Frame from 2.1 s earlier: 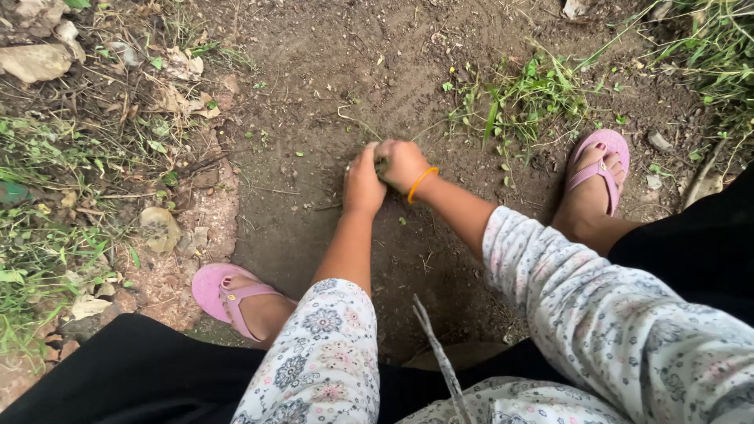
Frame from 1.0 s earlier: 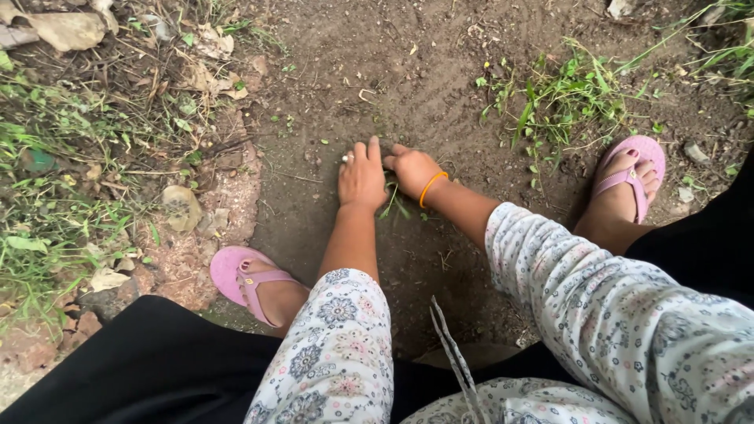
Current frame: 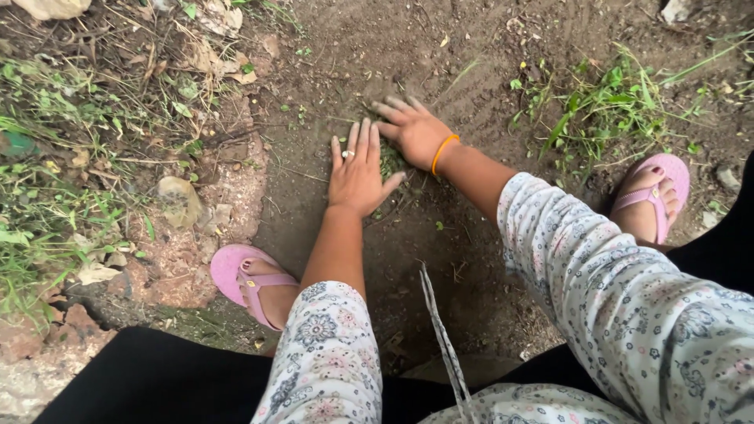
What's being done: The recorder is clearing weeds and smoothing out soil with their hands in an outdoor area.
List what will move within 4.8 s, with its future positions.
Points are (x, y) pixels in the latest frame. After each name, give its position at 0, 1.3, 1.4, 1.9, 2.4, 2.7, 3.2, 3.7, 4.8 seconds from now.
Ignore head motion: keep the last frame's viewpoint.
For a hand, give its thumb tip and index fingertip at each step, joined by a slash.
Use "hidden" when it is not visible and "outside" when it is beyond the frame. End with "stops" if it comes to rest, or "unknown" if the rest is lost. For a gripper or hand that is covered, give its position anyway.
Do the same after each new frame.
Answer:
small bunch of grass scraps: (390, 165) (393, 191) (394, 191) (342, 91) outside hidden hidden hidden hidden
left hand: (403, 174)/(371, 122) (374, 201)/(371, 199) (375, 200)/(373, 198) (318, 96)/(315, 88) outside unknown
right hand: (394, 141)/(376, 124) (415, 194)/(404, 190) (413, 189)/(401, 185) (370, 88)/(353, 77) outside unknown

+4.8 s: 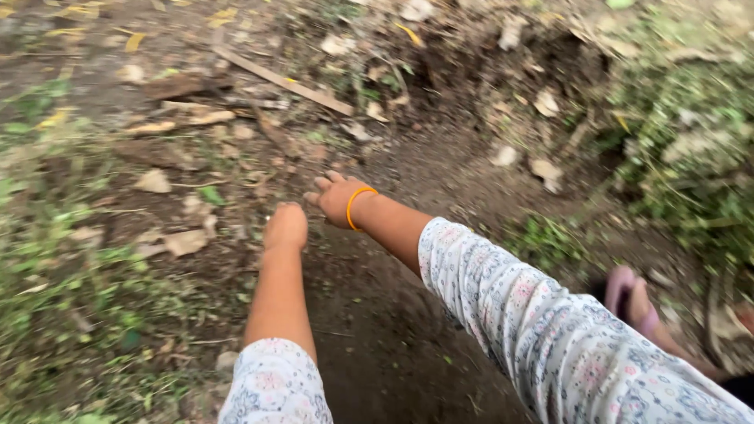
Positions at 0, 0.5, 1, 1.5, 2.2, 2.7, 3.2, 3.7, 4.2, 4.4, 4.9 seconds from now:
bunch of leafy green weeds: (544, 241) (544, 241) (525, 242) (469, 233) (420, 286) (385, 277) (370, 302) (385, 306) (362, 311) (363, 305) (354, 303)
tuft of long-stemmed green weeds: hidden hidden hidden hidden (473, 242) (455, 238) stops
left hand: (295, 222)/(294, 215) (400, 231)/(397, 233) (463, 267)/(460, 232) (475, 261)/(456, 223) (346, 272)/(350, 280) (402, 327)/(360, 276) (364, 311)/(358, 291) (359, 321)/(338, 289) (344, 307)/(326, 293) (340, 308)/(323, 296) (344, 304)/(345, 305)
right hand: (331, 216)/(307, 197) (450, 219)/(434, 204) (524, 261)/(537, 215) (491, 246)/(483, 239) (498, 242)/(494, 237) (416, 267)/(404, 255) (372, 309)/(372, 276) (407, 288)/(405, 259) (374, 321)/(365, 296) (380, 292)/(367, 283) (351, 301)/(346, 281)

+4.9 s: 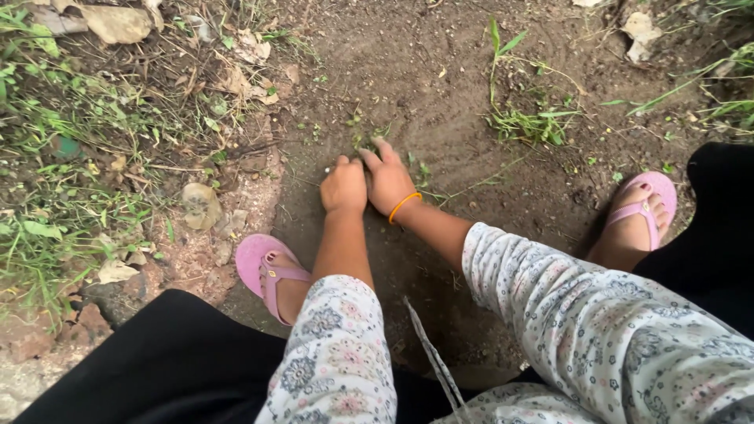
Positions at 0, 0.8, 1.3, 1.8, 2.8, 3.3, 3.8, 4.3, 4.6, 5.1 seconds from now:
bunch of leafy green weeds: (366, 171) (396, 193) (385, 197) (398, 197) outside hidden hidden hidden hidden hidden
left hand: (354, 170)/(355, 170) (341, 170)/(338, 138) (379, 227)/(368, 173) (386, 190)/(386, 189) outside unknown
right hand: (366, 171)/(364, 145) (366, 167)/(353, 131) (397, 228)/(379, 180) (399, 194)/(393, 191) outside unknown

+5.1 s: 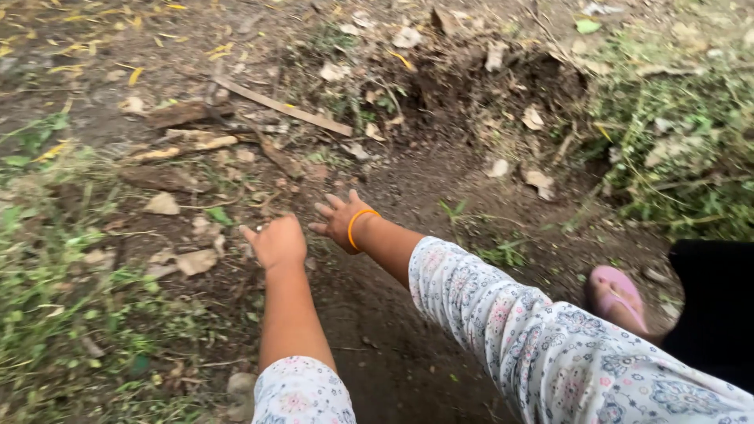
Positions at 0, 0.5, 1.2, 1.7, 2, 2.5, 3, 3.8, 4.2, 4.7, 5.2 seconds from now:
tuft of long-stemmed green weeds: (500, 252) (500, 252) (500, 252) (470, 249) (470, 248) (452, 274) (433, 267) (371, 253) (213, 201) outside outside
left hand: (285, 230)/(288, 227) (384, 260)/(384, 260) (394, 279)/(362, 270) (440, 245)/(411, 223) (471, 266)/(449, 226) (441, 273)/(436, 249) (420, 261)/(423, 265) (355, 249)/(358, 253) (193, 193)/(192, 200) outside outside
right hand: (340, 242)/(308, 226) (421, 283)/(398, 265) (395, 277)/(382, 263) (444, 234)/(440, 202) (463, 241)/(479, 214) (464, 271)/(456, 268) (437, 255)/(430, 245) (386, 250)/(383, 251) (237, 197)/(232, 199) outside outside

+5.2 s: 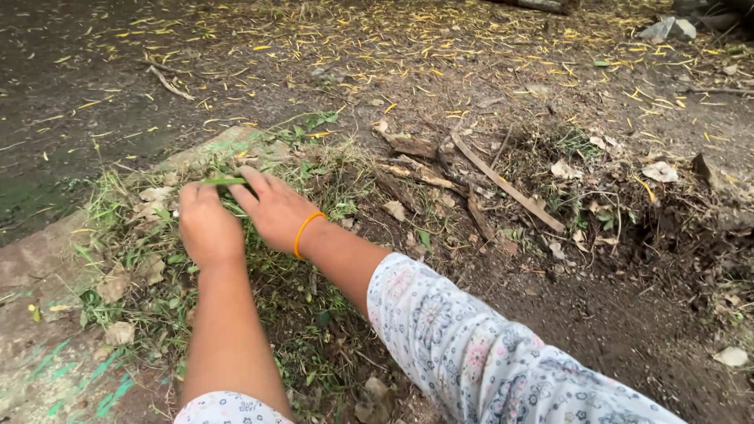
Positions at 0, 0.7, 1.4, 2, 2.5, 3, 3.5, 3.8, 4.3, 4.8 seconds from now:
left hand: (213, 192)/(219, 187) (287, 272)/(280, 235) (474, 247)/(462, 207) (539, 377)/(511, 339) (580, 393)/(558, 370) (577, 399)/(560, 381) (584, 413)/(582, 423) (557, 418)/(556, 423) (541, 366)/(528, 350) (522, 376)/(483, 357)
right hand: (263, 214)/(234, 184) (364, 271)/(332, 248) (518, 282)/(500, 236) (593, 378)/(568, 348) (590, 417)/(580, 397) outside (632, 417)/(617, 414) outside (597, 381)/(600, 374) (696, 420)/outside

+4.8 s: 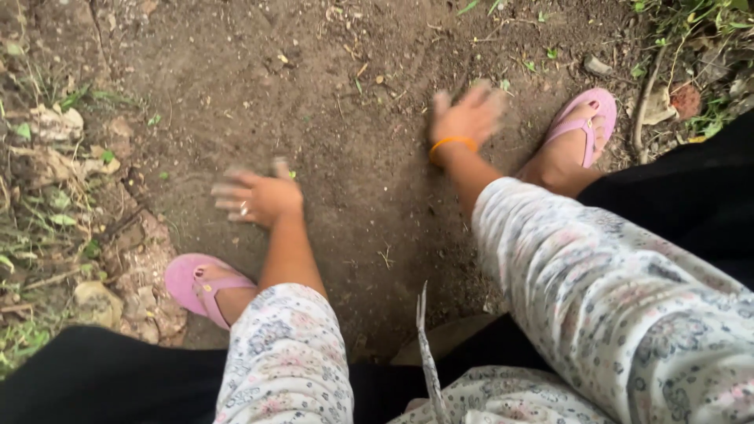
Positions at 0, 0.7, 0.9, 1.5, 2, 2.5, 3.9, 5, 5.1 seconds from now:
crumpled tan dry leaf: outside outside outside outside outside (381, 102) stops
pale oval dry leaf: outside outside outside outside outside outside (358, 109) stops
grey dry leaf pieces: outside outside outside outside outside outside outside (310, 30) (320, 43)
left hand: (278, 162)/(225, 171) (317, 126)/(266, 118) (364, 101)/(340, 63) (322, 42)/(292, 16) (347, 43)/(343, 20) (264, 6)/outside outside (315, 80)/(305, 66) (303, 82)/(282, 65)
right hand: (441, 94)/(490, 80) (421, 75)/(452, 42) (388, 77)/(388, 50) outside (374, 45)/(370, 18) outside outside (349, 56)/(334, 34) (372, 29)/(369, 10)

